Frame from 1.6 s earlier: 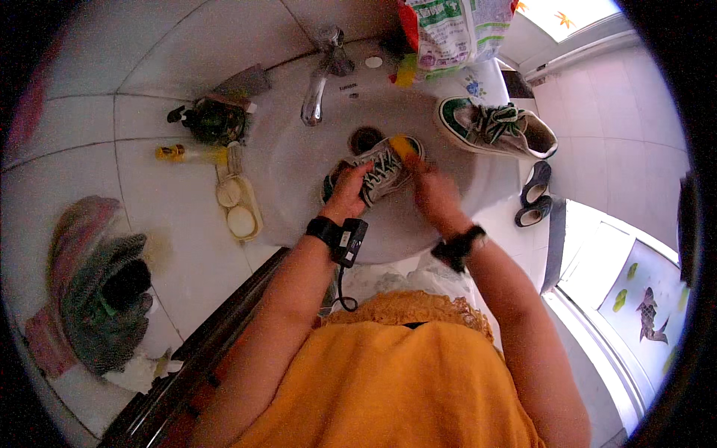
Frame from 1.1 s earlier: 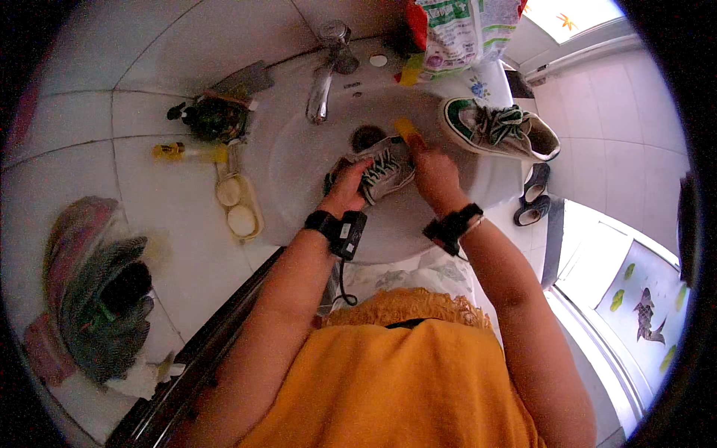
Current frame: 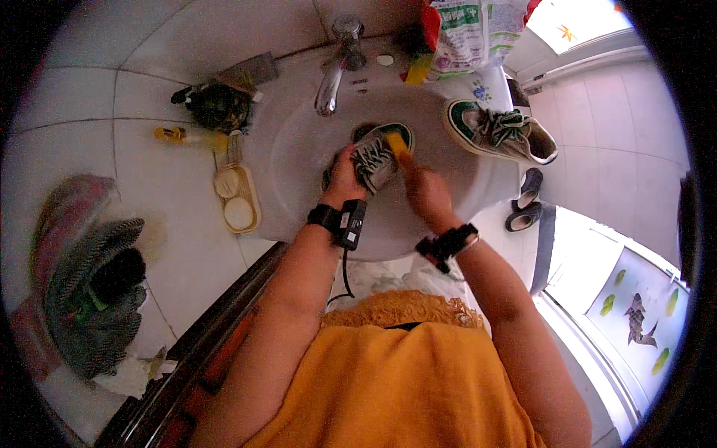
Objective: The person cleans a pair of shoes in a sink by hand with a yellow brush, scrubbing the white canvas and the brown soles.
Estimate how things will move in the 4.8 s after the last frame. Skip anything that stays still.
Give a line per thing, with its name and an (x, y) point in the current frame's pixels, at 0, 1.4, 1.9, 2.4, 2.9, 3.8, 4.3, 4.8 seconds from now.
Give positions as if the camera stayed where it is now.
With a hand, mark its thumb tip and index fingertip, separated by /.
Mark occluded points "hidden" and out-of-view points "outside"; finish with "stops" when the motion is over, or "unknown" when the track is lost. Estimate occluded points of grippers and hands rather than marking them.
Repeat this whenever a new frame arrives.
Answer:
green and white canvas sneaker: (372, 160) (369, 158) (374, 160) (367, 190) (374, 193) (377, 192) (379, 192) (368, 195)
yellow scrub brush: (399, 148) (382, 155) (398, 129) (365, 174) (388, 196) (409, 176) (408, 166) (363, 172)
left hand: (352, 139)/(374, 136) (334, 146)/(352, 139) (348, 142)/(369, 138) (373, 208)/(386, 192) (378, 209)/(381, 186) (374, 215)/(380, 191) (381, 208)/(382, 197) (379, 207)/(382, 204)
right hand: (413, 177)/(406, 160) (405, 189)/(396, 159) (412, 160)/(403, 137) (398, 186)/(385, 168) (421, 205)/(403, 191) (428, 197)/(410, 180) (420, 184)/(410, 172) (381, 178)/(374, 170)

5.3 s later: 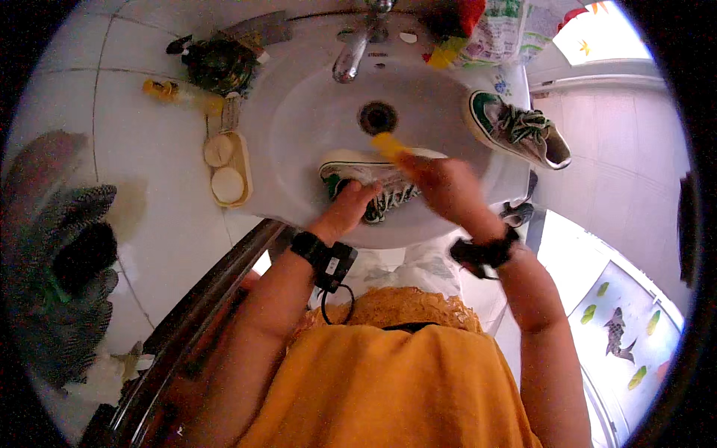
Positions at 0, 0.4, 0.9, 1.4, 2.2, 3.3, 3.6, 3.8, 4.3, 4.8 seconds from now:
green and white canvas sneaker: (381, 179) (385, 172) (381, 156) (383, 146) (384, 160) (382, 152) (388, 151) (391, 147) (393, 141) (394, 151)
yellow scrub brush: (393, 149) (449, 150) (435, 125) (427, 137) (405, 113) (423, 193) (429, 196) (420, 155) (419, 149) (425, 147)
left hand: (379, 182)/(382, 191) (388, 177)/(390, 184) (382, 148)/(381, 148) (381, 148)/(375, 140) (368, 138)/(373, 141) (384, 158)/(390, 162) (394, 156)/(399, 155) (398, 153)/(406, 153) (394, 143)/(415, 149) (386, 145)/(405, 150)
right hand: (418, 174)/(408, 161) (462, 177)/(458, 154) (448, 160)/(442, 134) (434, 165)/(425, 141) (419, 156)/(411, 131) (440, 227)/(433, 198) (443, 229)/(437, 197) (433, 199)/(427, 167) (431, 188)/(425, 161) (436, 178)/(434, 159)

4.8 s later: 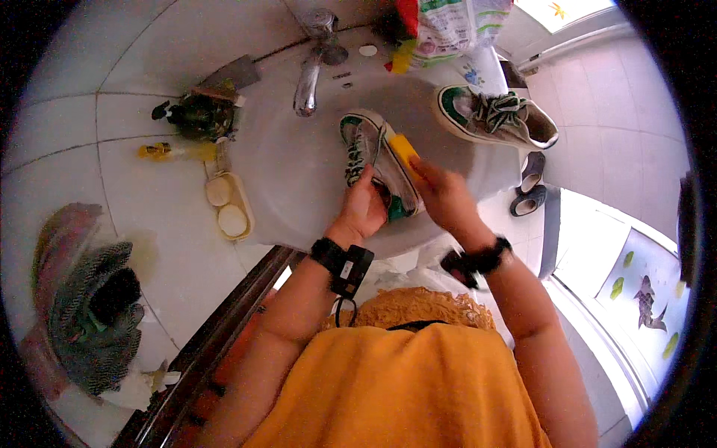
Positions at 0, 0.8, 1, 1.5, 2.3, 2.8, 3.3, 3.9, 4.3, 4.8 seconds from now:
green and white canvas sneaker: (380, 162) (376, 141) (369, 132) (375, 111) (354, 141) (339, 151) (343, 148) (363, 138) (376, 144) (370, 147)
yellow scrub brush: (406, 155) (422, 116) (408, 158) (371, 142) (386, 108) (382, 153) (385, 145) (392, 127) (408, 112) (421, 137)
left hand: (369, 159)/(392, 159) (391, 125)/(404, 128) (366, 115)/(385, 114) (333, 115)/(358, 104) (328, 140)/(339, 130) (310, 154)/(320, 144) (316, 149)/(328, 139) (364, 137)/(369, 123) (384, 134)/(387, 126) (400, 140)/(401, 133)
right hand: (421, 182)/(417, 164) (441, 155)/(430, 121) (431, 187)/(418, 151) (404, 173)/(383, 136) (387, 147)/(391, 119) (382, 172)/(384, 149) (390, 179)/(392, 150) (408, 171)/(400, 134) (423, 157)/(413, 120) (439, 170)/(431, 136)

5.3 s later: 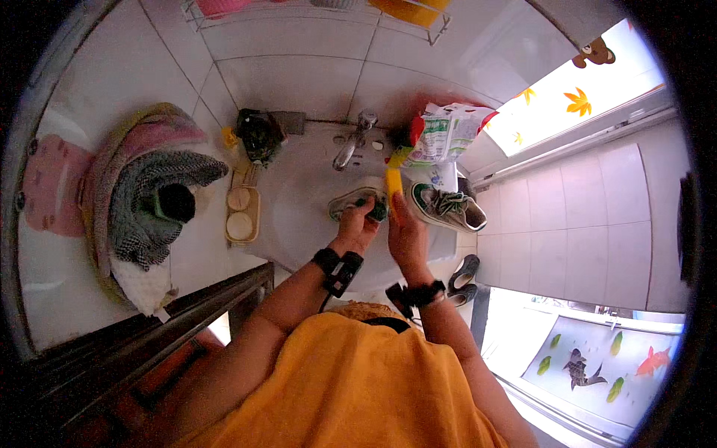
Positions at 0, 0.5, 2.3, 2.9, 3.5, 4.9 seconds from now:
green and white canvas sneaker: (360, 202) (358, 196) (365, 218) (366, 194) (345, 202) (331, 226)
yellow scrub brush: (393, 185) (393, 194) (398, 220) (387, 216) (375, 187) (358, 218)
left hand: (367, 193)/(371, 191) (366, 191)/(369, 188) (397, 230)/(388, 234) (370, 191)/(377, 192) (333, 194)/(345, 194) (319, 214)/(328, 212)
right hand: (392, 216)/(396, 193) (391, 212)/(397, 196) (406, 240)/(402, 224) (395, 238)/(394, 214) (371, 217)/(379, 196) (371, 242)/(367, 226)

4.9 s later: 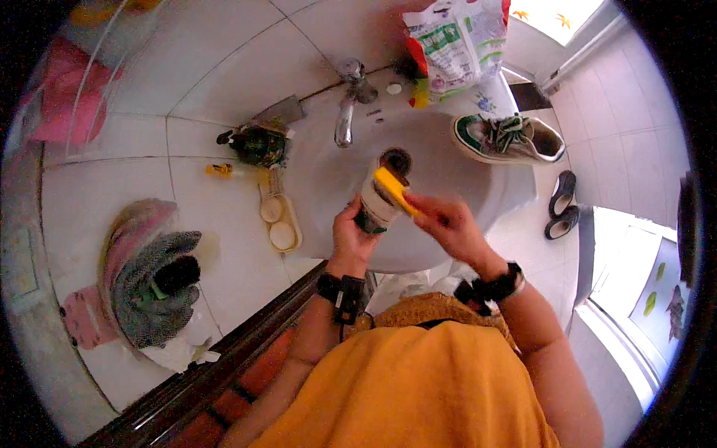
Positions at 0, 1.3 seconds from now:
green and white canvas sneaker: (379, 202) (411, 187)
yellow scrub brush: (395, 190) (417, 163)
left hand: (359, 194)/(371, 186) (394, 170)/(404, 163)
right hand: (418, 216)/(410, 196) (442, 206)/(427, 171)

